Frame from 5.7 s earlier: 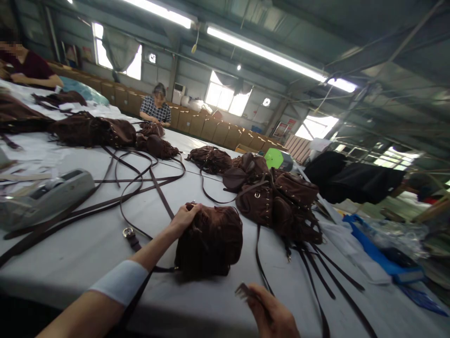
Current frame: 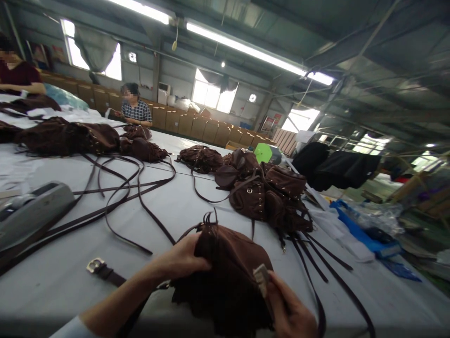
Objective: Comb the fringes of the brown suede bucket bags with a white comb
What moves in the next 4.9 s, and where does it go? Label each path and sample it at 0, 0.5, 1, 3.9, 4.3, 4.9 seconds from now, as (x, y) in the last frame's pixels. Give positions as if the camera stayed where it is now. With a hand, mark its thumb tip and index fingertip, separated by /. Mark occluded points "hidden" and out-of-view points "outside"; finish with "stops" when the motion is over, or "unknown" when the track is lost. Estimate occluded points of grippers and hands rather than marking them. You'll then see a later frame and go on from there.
brown suede fringed bucket bag: (224, 280) (224, 291) (221, 281) (213, 260) (208, 253) (201, 260)
white comb: hidden (235, 265) (310, 275) (227, 290) (248, 276) (279, 297)
left hand: (209, 267)/(222, 245) (193, 273)/(212, 255) (191, 259)/(204, 245) (196, 235)/(196, 234) (224, 277)/(234, 250) (211, 301)/(222, 297)

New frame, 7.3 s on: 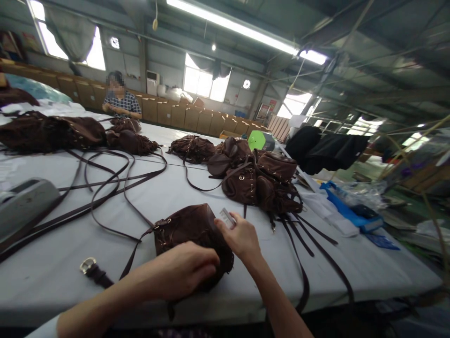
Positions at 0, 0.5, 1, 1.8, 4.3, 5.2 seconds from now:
brown suede fringed bucket bag: (191, 239) (198, 270) (179, 318) (164, 290) (175, 230) (151, 272)
white comb: (229, 221) (240, 245) (233, 285) (264, 310) (258, 294) (214, 317)
left hand: (212, 275)/(218, 280) (152, 277)/(166, 268) (201, 255)/(197, 248) (201, 209)/(195, 208) (198, 185)/(192, 184) (189, 156)/(187, 159)
right hand: (217, 221)/(227, 216) (222, 244)/(218, 248) (220, 282)/(217, 275) (264, 313)/(251, 311) (273, 310)/(264, 289) (226, 327)/(205, 309)

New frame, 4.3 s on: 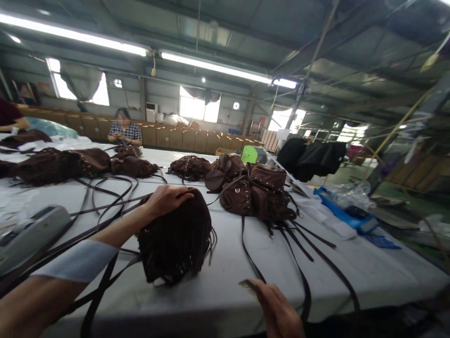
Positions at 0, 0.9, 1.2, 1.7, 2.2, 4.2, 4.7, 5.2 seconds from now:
brown suede fringed bucket bag: (176, 235) (162, 252) (164, 210) (170, 247) (167, 248) (170, 237) (171, 219) (171, 216)
white comb: (250, 288) (210, 303) (209, 284) (208, 252) (190, 289) (232, 218) (242, 263) (247, 291)
left hand: (193, 197)/(189, 198) (183, 173)/(182, 177) (173, 158)/(171, 163) (202, 182)/(194, 184) (196, 173)/(191, 173) (191, 157)/(186, 162) (182, 155)/(178, 160) (173, 166)/(167, 174)
right hand: (264, 301)/(254, 282) (220, 310)/(203, 296) unknown

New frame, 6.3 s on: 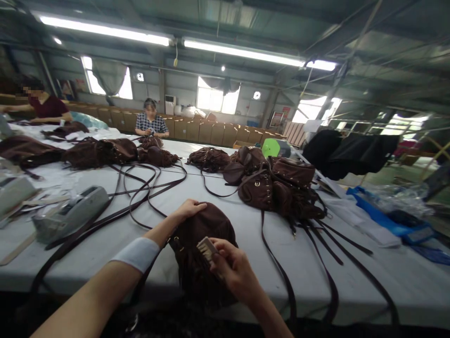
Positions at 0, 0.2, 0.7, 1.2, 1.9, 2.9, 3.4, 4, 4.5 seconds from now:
brown suede fringed bucket bag: (202, 249) (206, 247) (204, 250) (204, 249) (202, 220) (203, 213) (206, 213) (213, 226) (210, 216)
white comb: (210, 253) (184, 302) (228, 236) (226, 241) (205, 245) (224, 253) (216, 242) (220, 276) (235, 242)
left hand: (209, 204)/(204, 212) (200, 201)/(199, 203) (168, 271)/(170, 276) (208, 257)/(205, 248) (216, 211)/(219, 208) (213, 191)/(208, 193) (216, 194)/(209, 198) (209, 198)/(205, 203) (212, 203)/(206, 206)
right hand: (213, 256)/(208, 259) (197, 298)/(191, 297) (229, 231)/(225, 232) (228, 240)/(225, 243) (219, 245)/(210, 239) (240, 252)/(226, 250) (226, 241)/(219, 239) (217, 304)/(211, 298) (250, 244)/(239, 239)

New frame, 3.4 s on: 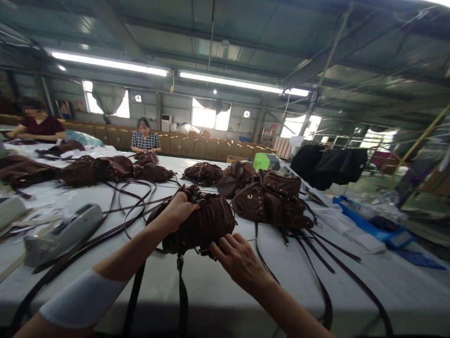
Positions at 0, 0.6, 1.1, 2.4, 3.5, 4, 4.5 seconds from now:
brown suede fringed bucket bag: (199, 223) (206, 237) (203, 226) (202, 220) (212, 215) (208, 226) hidden
white comb: (209, 251) (214, 289) (226, 249) (218, 242) hidden (229, 246) (237, 318)
left hand: (208, 205)/(201, 209) (202, 210)/(198, 215) (205, 214)/(199, 217) (208, 209)/(206, 210) (204, 195)/(199, 200) (208, 204)/(208, 205) unknown
right hand: (218, 250)/(212, 248) (211, 317)/(205, 311) (239, 250)/(229, 247) (232, 245)/(221, 237) unknown

